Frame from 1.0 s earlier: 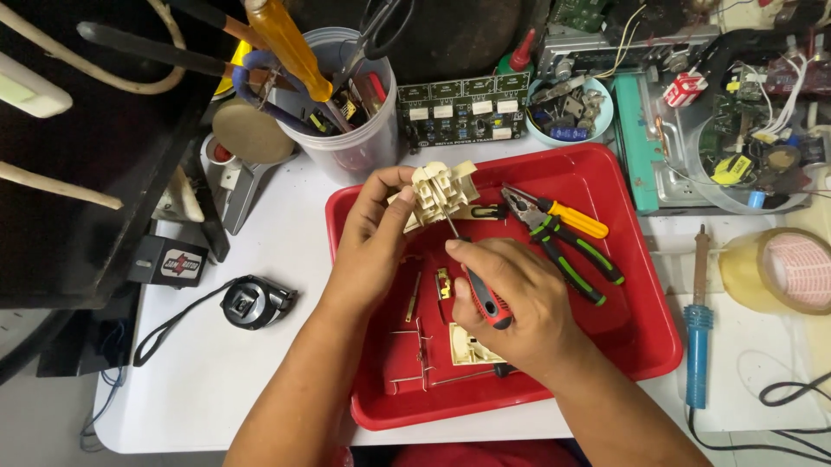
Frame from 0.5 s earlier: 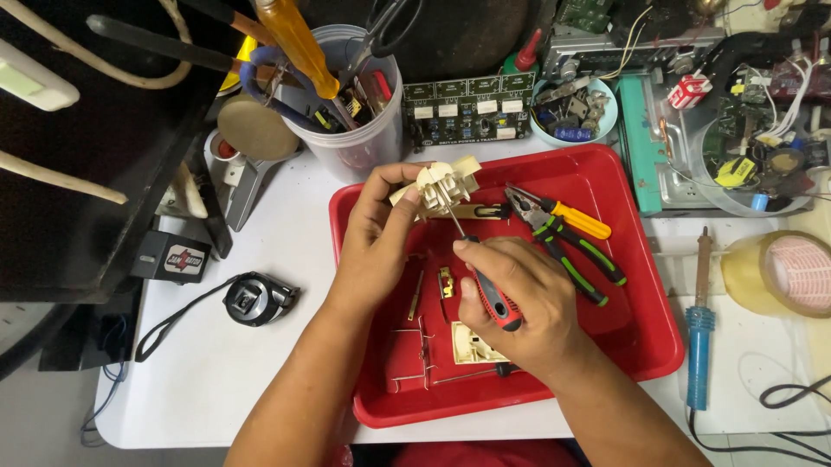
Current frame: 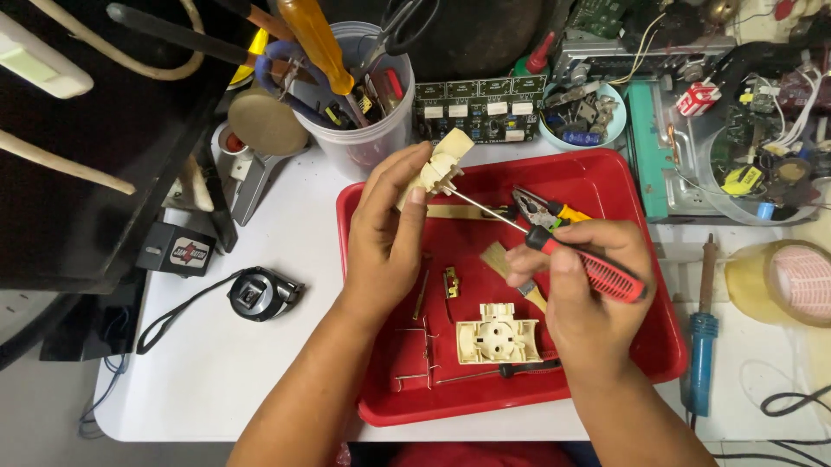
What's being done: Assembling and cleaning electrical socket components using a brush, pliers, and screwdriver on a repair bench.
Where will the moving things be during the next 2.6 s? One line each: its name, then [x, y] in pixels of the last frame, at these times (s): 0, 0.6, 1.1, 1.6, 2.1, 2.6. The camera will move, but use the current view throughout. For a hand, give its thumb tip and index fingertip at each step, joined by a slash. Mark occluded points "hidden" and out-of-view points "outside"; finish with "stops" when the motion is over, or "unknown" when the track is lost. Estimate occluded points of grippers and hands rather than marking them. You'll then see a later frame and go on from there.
cream plastic socket body: [439, 166] [448, 168] [455, 190] [465, 204] [467, 199] [465, 195]
red and black screwdriver: [556, 248] [546, 241] [541, 252] [533, 259] stops
left hand: [417, 187]/[429, 152] [420, 191]/[433, 151] [423, 193]/[434, 153] [431, 196]/[445, 163] [433, 196]/[443, 158] [434, 197]/[442, 156]
right hand: [563, 257]/[555, 240] [565, 247]/[540, 222] [550, 261]/[536, 230] [527, 271]/[528, 236] stops

